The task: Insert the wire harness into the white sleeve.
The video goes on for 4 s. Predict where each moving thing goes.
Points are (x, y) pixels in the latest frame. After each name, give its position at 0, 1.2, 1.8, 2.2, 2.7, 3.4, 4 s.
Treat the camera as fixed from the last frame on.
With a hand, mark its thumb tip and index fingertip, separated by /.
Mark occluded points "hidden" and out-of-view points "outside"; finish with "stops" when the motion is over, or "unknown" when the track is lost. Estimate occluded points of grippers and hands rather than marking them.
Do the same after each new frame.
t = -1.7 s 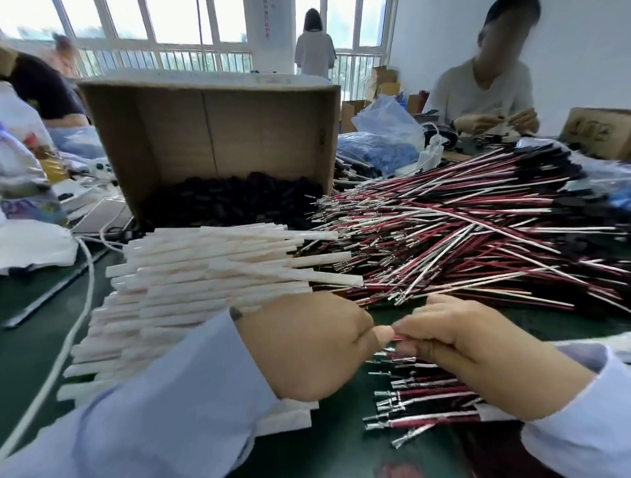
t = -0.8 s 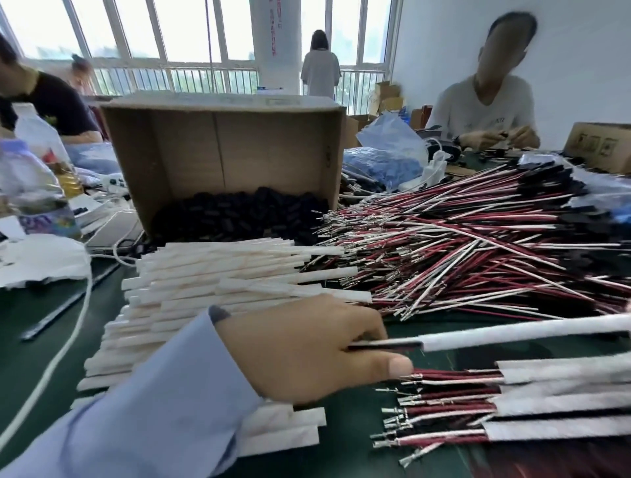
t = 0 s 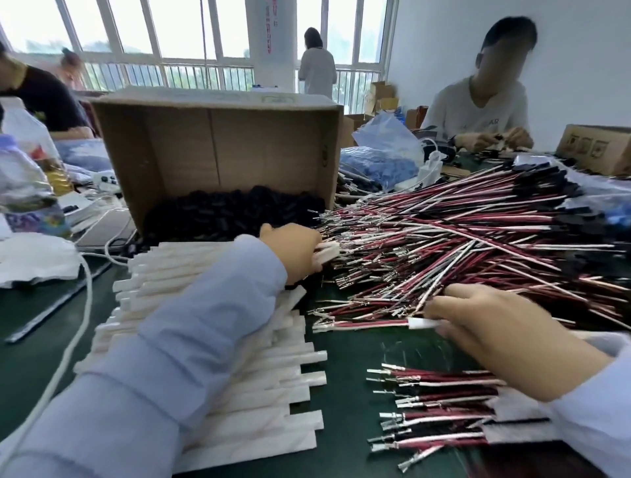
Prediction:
white sleeve: (426, 323) (523, 394) stops
red, white and black wire harness: (380, 324) (459, 438) stops
white sleeve: (325, 252) (330, 290) (317, 203) (359, 257) (440, 315) (350, 259) (348, 262)
red, white and black wire harness: (478, 241) (469, 240) (470, 238) (450, 269) (448, 293) (424, 277) (416, 276)
white sleeve: hidden hidden hidden hidden (409, 322) (327, 256) (323, 247)
left hand: (323, 255)/(312, 250) (330, 287)/(322, 281) (320, 215)/(311, 229) (361, 264)/(360, 265) (405, 320)/(450, 284) (350, 277)/(332, 302) (359, 265)/(373, 288)
right hand: (423, 313)/(407, 302) (469, 245)/(478, 235) (483, 240)/(485, 253) (462, 284)/(467, 312) (449, 293)/(457, 320) (429, 283)/(409, 270) (428, 285)/(408, 268)

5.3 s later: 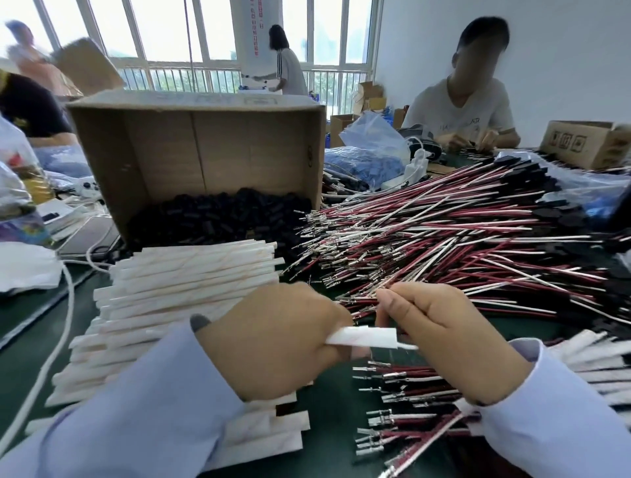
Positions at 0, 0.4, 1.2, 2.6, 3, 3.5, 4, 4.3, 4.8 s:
white sleeve: hidden (339, 322) (353, 356) (499, 316) (496, 352) stops
red, white and black wire harness: (406, 346) (371, 321) (349, 321) (410, 352) (405, 372) stops
white sleeve: hidden hidden hidden hidden (436, 426) (416, 374) (410, 330) (391, 321) (352, 318)
red, white and black wire harness: hidden hidden hidden hidden (439, 198) (448, 197) (434, 265) (432, 299) (473, 327)
white sleeve: (360, 337) (334, 310) (355, 339) (389, 344) (416, 414) (406, 371) (400, 327) (383, 319) (344, 318)
left hand: (376, 343)/(332, 344) (368, 337)/(344, 353) (361, 352)/(328, 367) (387, 354)/(368, 364) (403, 375)/(437, 369) (405, 354)/(416, 335) (389, 313)/(440, 246) (377, 313)/(429, 261) (357, 320)/(342, 324)
right hand: (374, 290)/(381, 326) (375, 324)/(375, 341) (355, 328)/(366, 350) (574, 353)/(564, 336) (442, 191)/(432, 195) (452, 193)/(446, 194) (444, 265)/(450, 286) (444, 312)/(446, 332) unknown

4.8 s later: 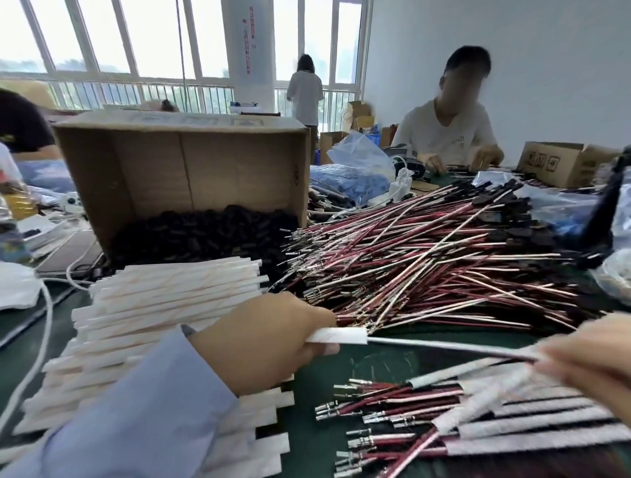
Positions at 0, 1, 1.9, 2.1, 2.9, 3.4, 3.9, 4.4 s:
white sleeve: (333, 336) (309, 304) (312, 315) (311, 313) (317, 348) (323, 342) (376, 384) (426, 365)
red, white and black wire harness: (449, 345) (349, 308) (344, 318) (344, 318) (342, 351) (361, 343) (373, 362) (472, 339)
white sleeve: (325, 336) (287, 276) (300, 289) (303, 291) (315, 337) (330, 331) (373, 378) (391, 360)
left hand: (337, 339)/(323, 342) (321, 304)/(343, 318) (325, 324)/(337, 331) (325, 327)/(344, 283) (331, 351)/(351, 299) (329, 337)/(341, 332) (380, 371)/(367, 359) (405, 349)/(377, 355)

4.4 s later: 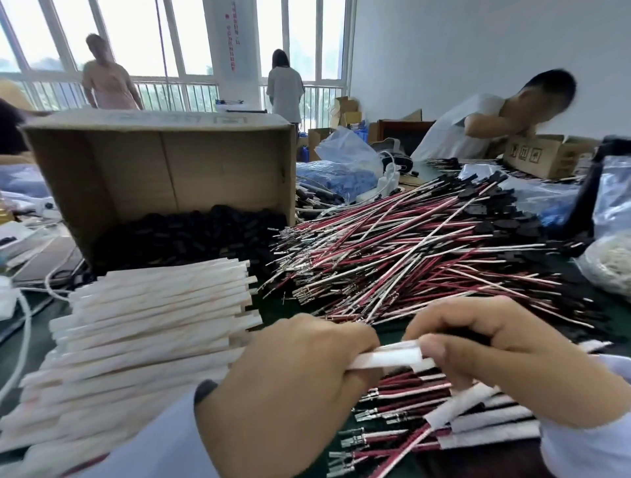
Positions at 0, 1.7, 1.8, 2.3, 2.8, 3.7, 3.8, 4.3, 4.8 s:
white sleeve: (414, 363) (444, 387) stops
red, white and black wire harness: (458, 335) (388, 406) stops
white sleeve: (380, 359) (363, 342) (356, 329) (315, 260) (320, 270) (300, 276) (299, 277) (302, 306) (363, 362)
red, white and black wire harness: hidden (423, 333) (389, 333) (360, 263) (360, 274) (350, 276) (349, 277) (336, 307) (377, 360)
left hand: (393, 347)/(366, 354) (380, 346)/(365, 375) (392, 336)/(373, 358) (318, 264)/(344, 266) (320, 276)/(346, 275) (307, 291)/(335, 275) (306, 290)/(335, 277) (328, 318)/(335, 314) (376, 365)/(333, 364)
right hand: (422, 352)/(408, 355) (417, 352)/(410, 339) (353, 348)/(343, 343) (378, 274)/(359, 243) (381, 274)/(357, 257) (360, 288)/(348, 277) (356, 285)/(343, 272) (346, 295)/(329, 304) (364, 362)/(383, 382)

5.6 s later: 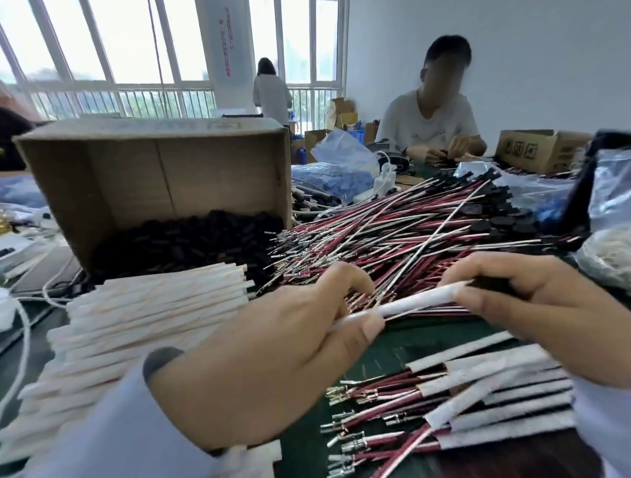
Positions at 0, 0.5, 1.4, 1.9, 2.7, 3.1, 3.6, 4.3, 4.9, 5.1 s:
white sleeve: (404, 305) (455, 354) stops
red, white and black wire harness: (483, 284) (378, 394) (360, 397) stops
red, white and black wire harness: hidden (446, 213) (420, 220) (395, 325) (355, 322) (335, 344) (316, 314) (299, 323) (308, 341) (304, 333)
white sleeve: hidden hidden hidden hidden (224, 411) (216, 435) (264, 320) (258, 326) (273, 347) (264, 340)
left hand: (389, 326)/(388, 308) (366, 396)/(384, 369) (387, 389)/(389, 366) (382, 337)/(396, 276) (250, 432)/(252, 382) (227, 441)/(220, 434) (266, 322)/(266, 331) (260, 326)/(274, 310) (250, 361)/(274, 338) (261, 337)/(275, 327)
right hand: (471, 304)/(441, 294) (461, 219)/(442, 198) (435, 233)/(444, 226) (412, 342)/(431, 368) (358, 326)/(341, 319) (337, 347)/(322, 340) (325, 316)/(303, 298) (310, 328)/(283, 311) (320, 338)/(295, 361) (310, 338)/(290, 334)

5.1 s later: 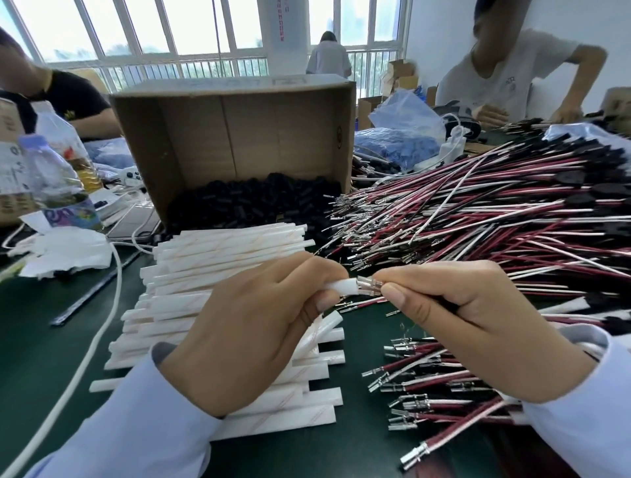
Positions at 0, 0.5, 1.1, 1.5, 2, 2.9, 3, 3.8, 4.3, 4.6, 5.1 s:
red, white and black wire harness: (377, 287) (381, 306) (379, 321) (377, 330) (404, 309) (423, 377) stops
white sleeve: (338, 288) (344, 303) (360, 329) (366, 325) (372, 308) (538, 339) stops
red, white and black wire harness: hidden hidden hidden hidden hidden (500, 213) (506, 217) (435, 303) (381, 305) (370, 307) (386, 296)
white sleeve: (317, 332) (317, 332) (317, 332) (317, 332) (317, 332) (317, 332) (317, 332) (317, 332) (317, 332) (317, 338) (319, 305)
left hand: (336, 284)/(347, 278) (328, 299)/(347, 293) (356, 326)/(352, 340) (342, 298)/(325, 328) (374, 311)/(348, 316) (428, 369)/(425, 364) (416, 365)/(416, 362) (402, 312)/(357, 340) (304, 378)/(293, 349) (341, 339)/(331, 319) (327, 303)/(328, 317)
right hand: (386, 291)/(361, 287) (395, 304)/(365, 320) (366, 308)/(352, 319) (384, 323)/(385, 337) (413, 327)/(397, 289) (507, 223)/(498, 195) (502, 220)/(503, 201) (441, 298)/(434, 289) (387, 301)/(369, 295) (384, 308)/(361, 300) (407, 300)/(387, 299)

